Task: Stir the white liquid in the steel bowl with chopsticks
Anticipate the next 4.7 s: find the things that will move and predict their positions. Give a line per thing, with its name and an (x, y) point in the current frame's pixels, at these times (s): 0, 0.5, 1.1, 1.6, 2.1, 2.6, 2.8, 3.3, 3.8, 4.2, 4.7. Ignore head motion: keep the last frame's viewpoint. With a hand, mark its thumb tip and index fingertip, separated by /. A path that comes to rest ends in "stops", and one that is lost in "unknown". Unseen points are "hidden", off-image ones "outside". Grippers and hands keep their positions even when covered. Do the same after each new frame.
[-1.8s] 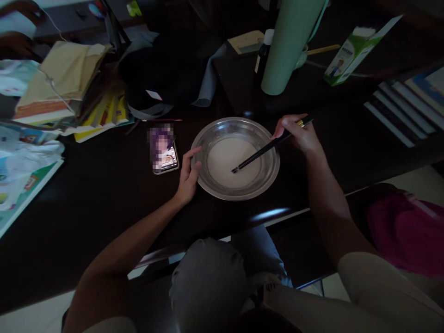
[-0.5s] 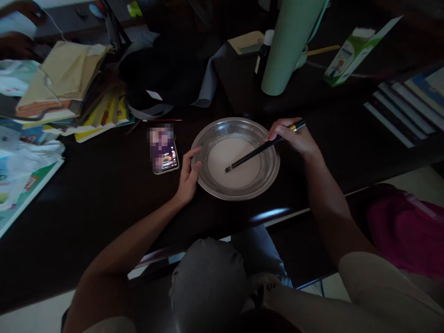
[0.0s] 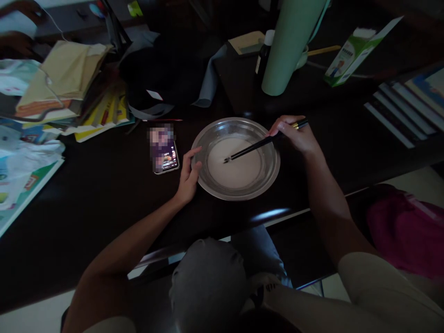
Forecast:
right hand: (277, 123)/(272, 136) (284, 116)/(278, 134) (276, 125)/(271, 136) (282, 118)/(275, 133) (279, 121)/(274, 137) (275, 126)/(271, 139) (283, 116)/(277, 133) (280, 120)/(276, 136) (274, 126)/(270, 138) (276, 124)/(271, 137) (284, 117)/(276, 134)

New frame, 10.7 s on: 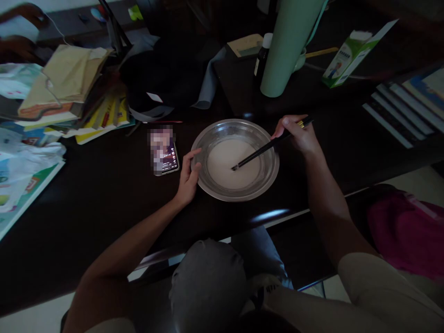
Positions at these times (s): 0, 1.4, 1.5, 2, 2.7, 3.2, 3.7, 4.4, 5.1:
black chopsticks with gold bands: (273, 143) (264, 147) (266, 143) (270, 142) (267, 139) (273, 142) (269, 145) (272, 142) (265, 142)
right hand: (281, 119)/(275, 136) (273, 127)/(270, 140) (276, 123)/(271, 136) (280, 119)/(275, 135) (277, 120)/(273, 134) (282, 117)/(277, 134) (277, 122)/(273, 137) (280, 118)/(276, 135) (275, 124)/(271, 137)

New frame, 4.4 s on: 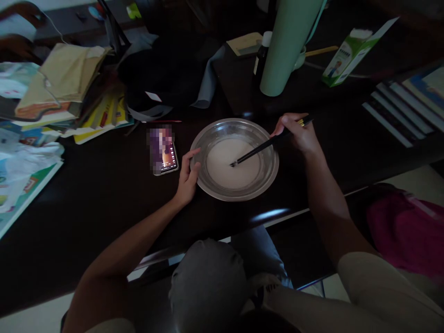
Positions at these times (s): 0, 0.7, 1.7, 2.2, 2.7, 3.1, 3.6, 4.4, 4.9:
right hand: (279, 117)/(275, 134) (275, 124)/(270, 136) (278, 121)/(274, 137) (275, 125)/(269, 139) (275, 124)/(270, 137) (274, 125)/(269, 137) (281, 117)/(276, 134) (282, 117)/(277, 134) (279, 121)/(275, 138)

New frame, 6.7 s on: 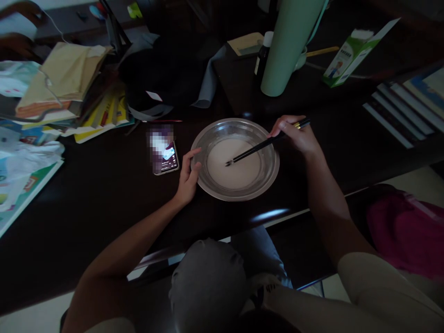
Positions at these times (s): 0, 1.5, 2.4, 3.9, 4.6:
right hand: (279, 122)/(273, 136) (277, 125)/(272, 138) (286, 114)/(279, 135) (285, 115)/(278, 133) (278, 123)/(272, 136)

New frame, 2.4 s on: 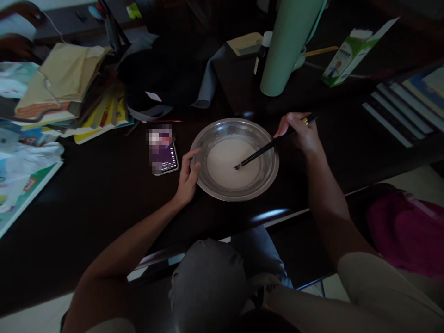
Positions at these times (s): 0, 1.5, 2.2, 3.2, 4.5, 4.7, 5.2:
black chopsticks with gold bands: (275, 142) (273, 140) (266, 141) (266, 145) (273, 142) (264, 145) (270, 140)
right hand: (285, 114)/(279, 135) (284, 114)/(278, 133) (278, 122)/(272, 136) (275, 124)/(272, 138) (282, 117)/(276, 135) (275, 126)/(271, 138) (281, 117)/(276, 134)

